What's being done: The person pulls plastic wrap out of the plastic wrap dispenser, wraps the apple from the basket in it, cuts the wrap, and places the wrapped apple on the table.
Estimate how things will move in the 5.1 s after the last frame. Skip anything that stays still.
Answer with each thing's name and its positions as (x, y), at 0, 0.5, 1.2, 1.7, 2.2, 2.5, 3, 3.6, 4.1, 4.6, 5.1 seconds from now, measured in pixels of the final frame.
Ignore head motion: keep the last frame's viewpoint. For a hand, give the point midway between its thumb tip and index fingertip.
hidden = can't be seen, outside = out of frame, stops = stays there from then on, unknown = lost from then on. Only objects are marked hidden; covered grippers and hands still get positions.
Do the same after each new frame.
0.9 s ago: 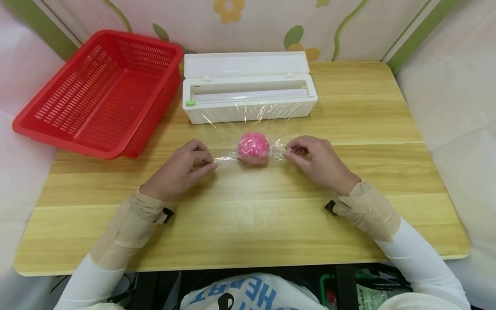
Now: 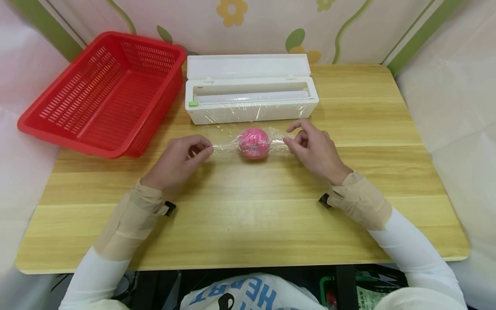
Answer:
pink apple: (254, 144) (254, 136) (252, 143) (251, 141) (253, 140) (254, 139) (254, 135) (254, 133) (255, 128) stops
clear plastic wrap sheet: (251, 136) (251, 131) (252, 135) (250, 133) (252, 133) (252, 133) (252, 131) (253, 130) stops
left hand: (211, 152) (209, 137) (208, 142) (208, 135) (209, 135) (207, 132) (213, 137) (210, 137) (216, 143) (215, 140) (206, 133)
right hand: (286, 136) (286, 123) (286, 132) (284, 131) (292, 147) (291, 143) (287, 142) (289, 140) (287, 133) (284, 132) (289, 135)

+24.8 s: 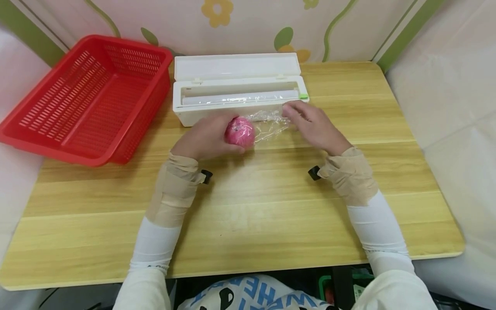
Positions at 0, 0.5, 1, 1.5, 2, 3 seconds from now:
pink apple: (240, 133) (248, 134) (249, 136) (251, 136) (255, 141) (266, 149)
clear plastic wrap sheet: (261, 127) (268, 128) (270, 127) (268, 129) (271, 133) (277, 145)
left hand: (242, 135) (252, 137) (254, 138) (254, 140) (258, 143) (270, 150)
right hand: (282, 105) (286, 107) (292, 101) (286, 110) (291, 108) (290, 114)

